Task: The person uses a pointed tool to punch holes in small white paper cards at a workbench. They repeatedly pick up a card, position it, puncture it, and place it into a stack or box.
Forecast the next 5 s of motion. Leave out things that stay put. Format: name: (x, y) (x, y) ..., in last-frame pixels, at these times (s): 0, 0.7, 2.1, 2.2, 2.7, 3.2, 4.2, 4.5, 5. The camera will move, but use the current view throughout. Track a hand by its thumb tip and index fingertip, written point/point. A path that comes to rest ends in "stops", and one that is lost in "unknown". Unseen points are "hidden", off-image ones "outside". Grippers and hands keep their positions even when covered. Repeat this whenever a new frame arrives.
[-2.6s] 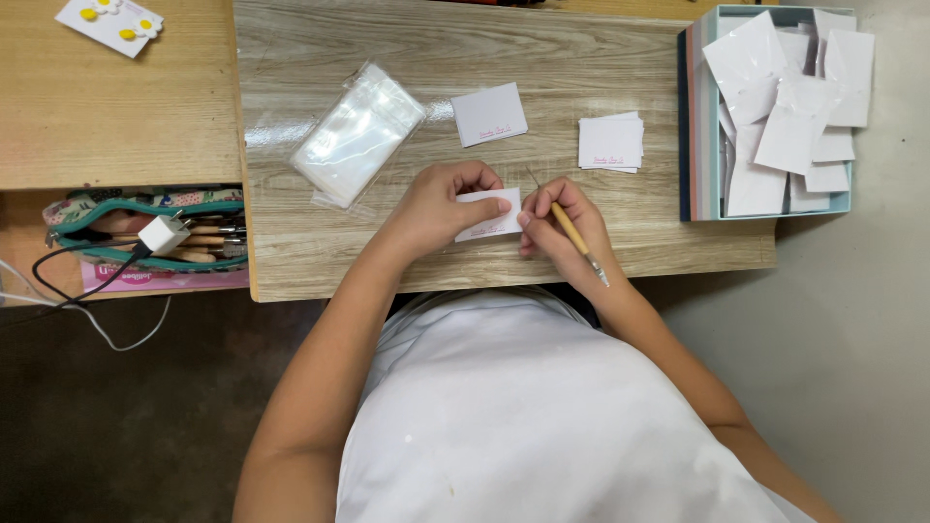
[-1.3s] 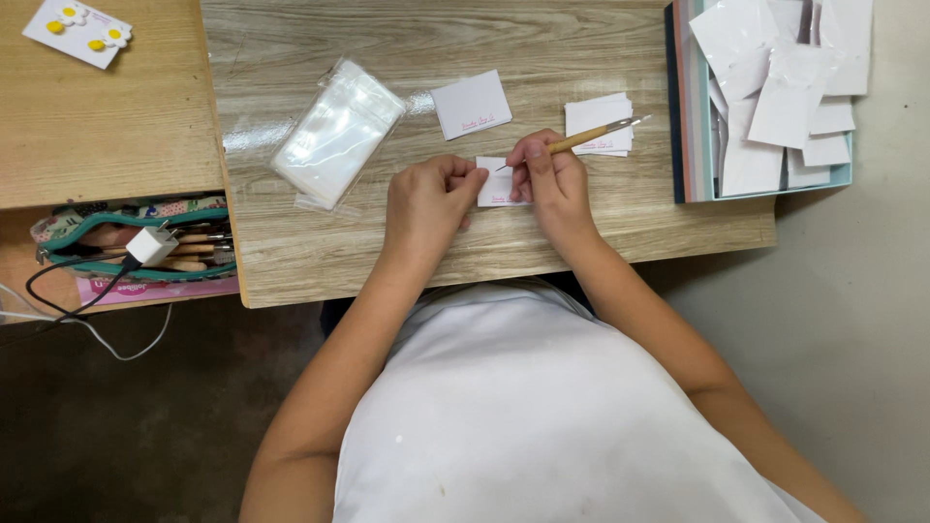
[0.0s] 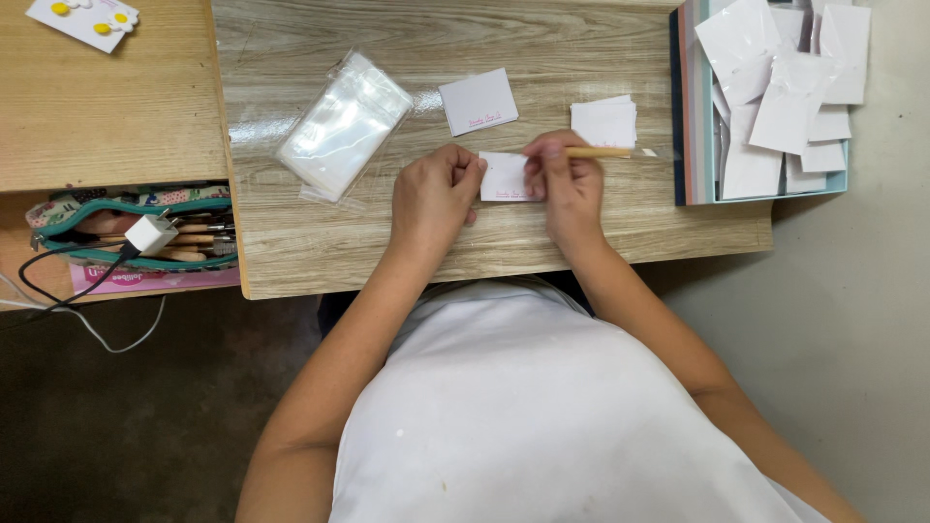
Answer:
wooden-handled needle tool: (584, 151) (585, 177) (606, 201) (612, 204) (678, 166) (659, 160) (616, 156) (596, 151) (511, 130)
small white card with pink lettering: (507, 176) (511, 171) (539, 205) (543, 206) (609, 119) (622, 116) (605, 126) stops
left hand: (477, 167)/(477, 173) (474, 163)/(476, 166) (535, 229)/(531, 172) (539, 223)/(537, 173) (585, 158)/(598, 97) (593, 155)/(602, 99) (590, 160)/(602, 94) (558, 155)/(562, 86) (466, 147)/(449, 76)
right hand: (558, 137)/(530, 151) (534, 164)/(542, 128) (550, 195)/(549, 159) (554, 198)/(554, 162) (648, 140)/(682, 87) (632, 144)/(669, 81) (604, 157)/(621, 86) (577, 139)/(589, 78) (490, 121)/(466, 78)

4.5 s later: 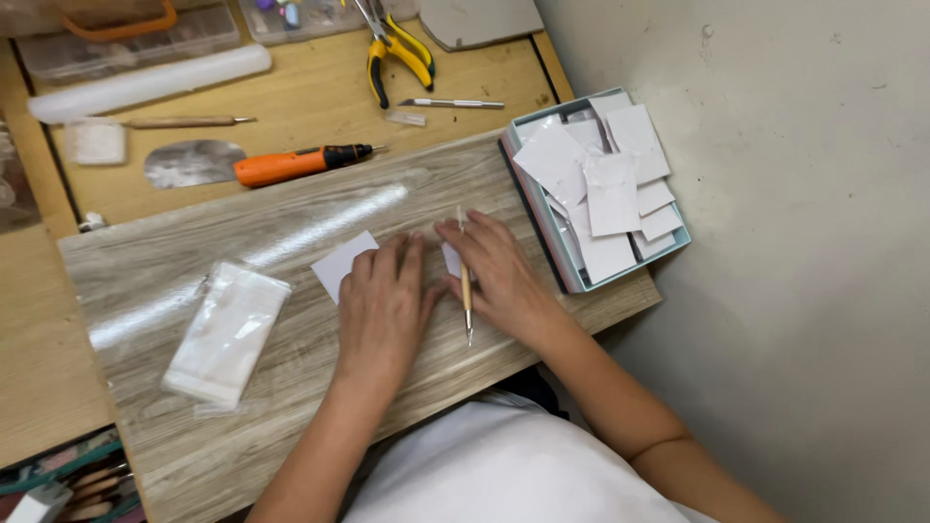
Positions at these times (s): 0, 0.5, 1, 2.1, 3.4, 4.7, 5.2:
wooden-handled needle tool: (465, 285) (386, 286) (388, 276) (428, 375) (405, 306) (393, 348) (384, 359)
small white card with pink lettering: (349, 266) (339, 275) (345, 267) (373, 360) (380, 366) stops
left hand: (437, 293)/(418, 237) (351, 309)/(316, 255) (338, 304)/(312, 256) (360, 386)/(342, 337) (357, 395)/(343, 360) (358, 390)/(343, 361) (362, 388)/(348, 361)
right hand: (446, 278)/(436, 229) (365, 283)/(331, 255) (362, 285)/(335, 255) (387, 380)/(378, 352) (372, 325)/(377, 346) (362, 356)/(375, 356) (357, 365)/(368, 364)

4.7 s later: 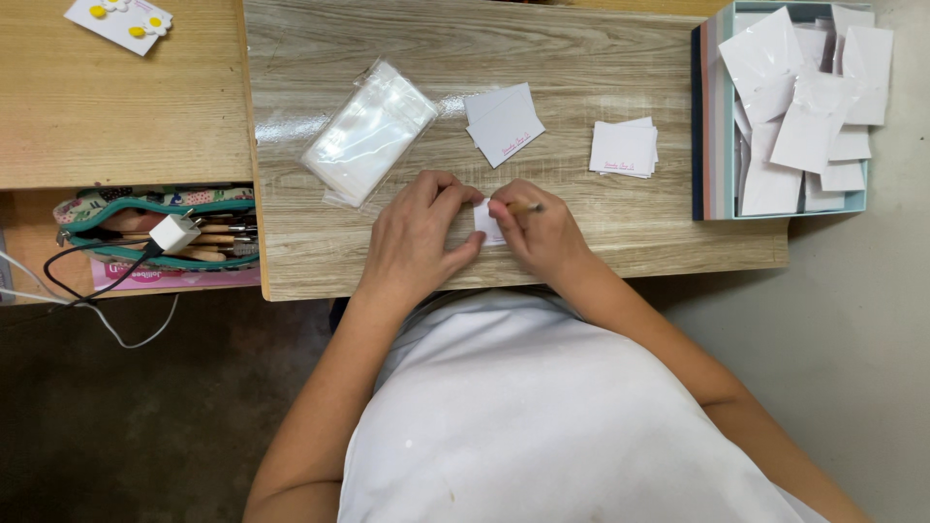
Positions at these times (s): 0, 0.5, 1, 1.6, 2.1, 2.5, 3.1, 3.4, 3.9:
wooden-handled needle tool: (520, 209) (509, 215) (513, 218) (510, 210) (510, 205) (514, 199) (595, 172) (581, 177) (579, 179)
right hand: (491, 204)/(497, 213) (484, 211)/(489, 217) (484, 211)/(491, 218) (485, 203)/(494, 216) (483, 203)/(498, 219) (485, 198)/(497, 215) (556, 176)/(542, 207) (544, 180)/(534, 208) (542, 181)/(533, 209)

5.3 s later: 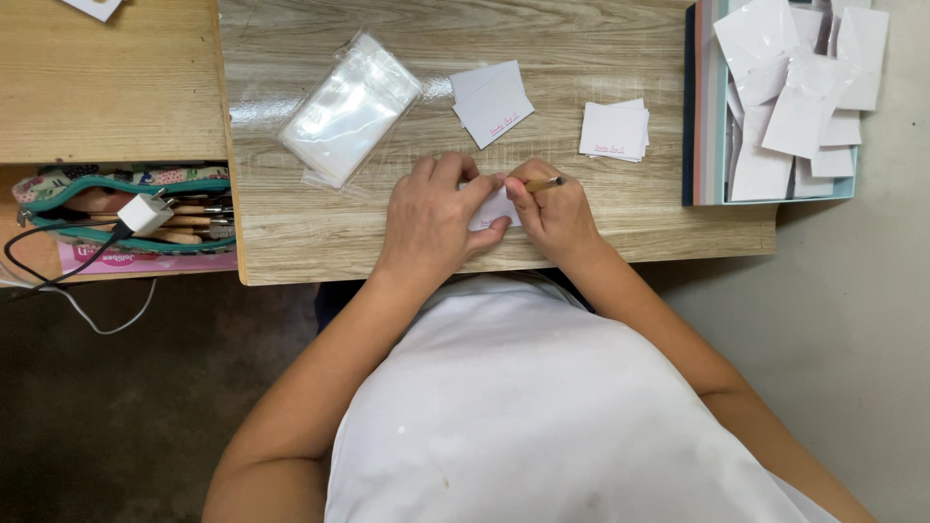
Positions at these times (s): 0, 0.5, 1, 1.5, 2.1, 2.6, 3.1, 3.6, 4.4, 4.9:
wooden-handled needle tool: (538, 185) (535, 180) (535, 180) (621, 132) (614, 153) (589, 177) (615, 203) (562, 177) (552, 185) (543, 184)
small white card with pink lettering: (494, 206) (494, 205) (493, 205) (491, 204) (491, 204) (490, 206) (483, 195) stops
left hand: (506, 215)/(495, 184) (504, 217)/(493, 182) (503, 218)/(492, 185) (507, 220)/(492, 170) (497, 228)/(487, 178) (499, 228)/(490, 175) (494, 207)/(484, 169) (480, 169)/(469, 173) stops
right hand: (508, 181)/(510, 197) (508, 180)/(511, 194) (507, 177)/(509, 191) (598, 128)/(560, 146) (584, 149)/(546, 159) (557, 164)/(526, 161) (585, 190)/(548, 172) (525, 176)/(516, 177) (510, 180)/(515, 175) (504, 182)/(507, 172)

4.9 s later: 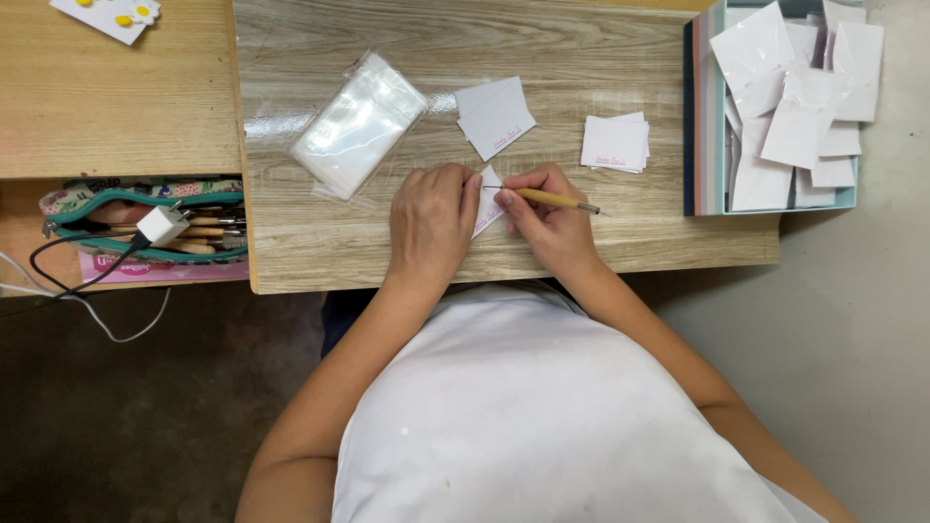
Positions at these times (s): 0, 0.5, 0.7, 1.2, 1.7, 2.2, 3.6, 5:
wooden-handled needle tool: (543, 196) (541, 198) (541, 194) (545, 192) (561, 187) (535, 201) (525, 210) (557, 206)
left hand: (476, 178)/(467, 185) (477, 179)/(468, 186) (477, 180)/(468, 186) (478, 179)/(466, 186) (452, 200)/(448, 204) (449, 205)/(450, 205) (450, 204)/(445, 213) (450, 202)/(444, 211)
right hand: (505, 194)/(509, 184) (498, 192)/(509, 189) (497, 191)/(509, 187) (502, 187)/(509, 186) (517, 178)/(524, 177) (488, 204)/(496, 204) (476, 213)/(491, 211) (506, 195)/(516, 197)

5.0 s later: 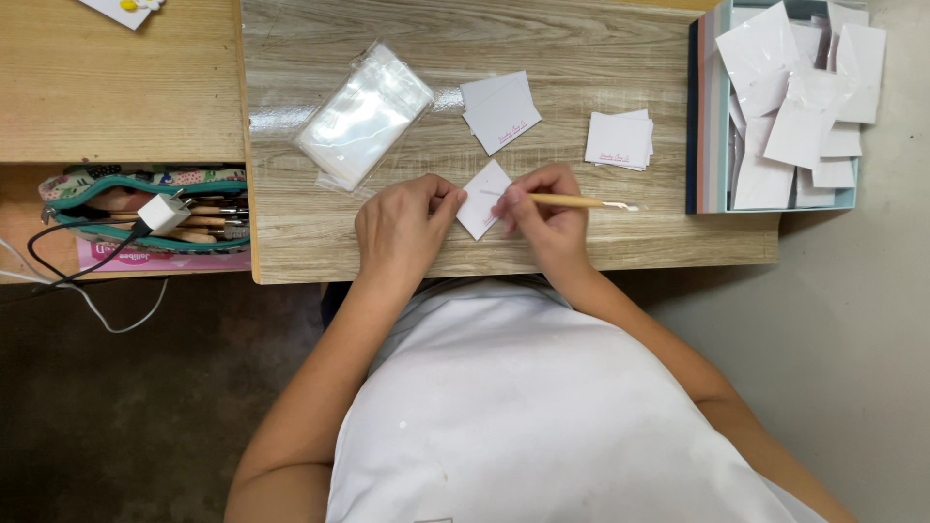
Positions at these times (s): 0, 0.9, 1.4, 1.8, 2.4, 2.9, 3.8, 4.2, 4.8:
wooden-handled needle tool: (561, 200) (577, 219) (586, 224) (589, 223) (592, 210) (664, 190) (644, 180) (647, 183) (539, 158)
small white card with pink lettering: (482, 199) (513, 218) (521, 216) (519, 216) (523, 201) (627, 134) (629, 128) (634, 127) (631, 119)
left hand: (454, 195)/(448, 204) (490, 216)/(481, 210) (498, 209)/(489, 205) (500, 206)/(495, 205) (515, 216)/(509, 165) (604, 165)/(611, 112) (610, 166)/(622, 94) (604, 168)/(619, 98) (494, 140)/(464, 78)
right hand: (511, 189)/(520, 191) (534, 197)/(537, 165) (543, 197)/(549, 168) (537, 204)/(544, 171) (547, 187)/(554, 152) (620, 171)/(656, 119) (634, 156)/(636, 135) (635, 149)/(637, 141) (519, 137)/(509, 109)

